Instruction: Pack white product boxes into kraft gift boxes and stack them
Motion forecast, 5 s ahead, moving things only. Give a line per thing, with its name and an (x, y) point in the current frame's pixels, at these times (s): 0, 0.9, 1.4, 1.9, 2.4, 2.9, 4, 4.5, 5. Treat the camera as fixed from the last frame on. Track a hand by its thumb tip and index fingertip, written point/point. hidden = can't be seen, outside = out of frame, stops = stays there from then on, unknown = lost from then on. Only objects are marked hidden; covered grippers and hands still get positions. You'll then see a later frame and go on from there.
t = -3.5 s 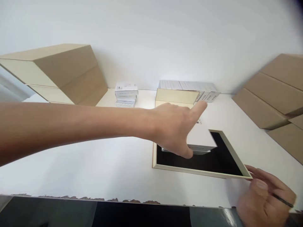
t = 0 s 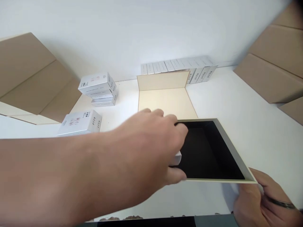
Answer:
kraft gift box with black lining: hidden (188, 147) (187, 147) (186, 147) (185, 147) (168, 182) hidden (171, 160) (163, 164)
white product box: (176, 158) (164, 159) (168, 157) (171, 158) (169, 160) (146, 200) (116, 205) stops
white product box: (80, 124) (80, 124) (80, 124) (80, 124) (80, 124) (80, 124) (87, 123) (90, 123) (188, 139)
left hand: (183, 176)/(165, 151) (148, 197)/(168, 142) (162, 190)/(165, 145) (166, 182)/(167, 145) (168, 177)/(171, 154) (147, 210)/(158, 184) (84, 136)/(90, 115) (92, 143)/(89, 119) (188, 203)/(165, 132)

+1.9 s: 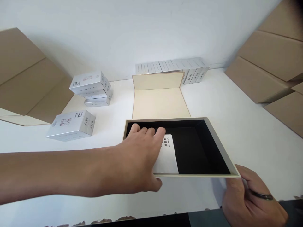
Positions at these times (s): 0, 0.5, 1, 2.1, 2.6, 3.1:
kraft gift box with black lining: (179, 145) (179, 145) (162, 180) hidden (165, 158) (157, 163)
white product box: (163, 156) (161, 158) (138, 199) (106, 205) stops
white product box: (71, 125) (71, 125) (71, 125) (78, 124) (80, 124) (178, 137)
left hand: (158, 180)/(161, 144) (161, 175)/(164, 153) (140, 209)/(152, 182) (76, 137)/(83, 115) (83, 144)/(80, 118) (175, 198)/(156, 130)
right hand: (233, 172)/(223, 166) (233, 173)/(223, 166) (238, 179)/(220, 169) unknown

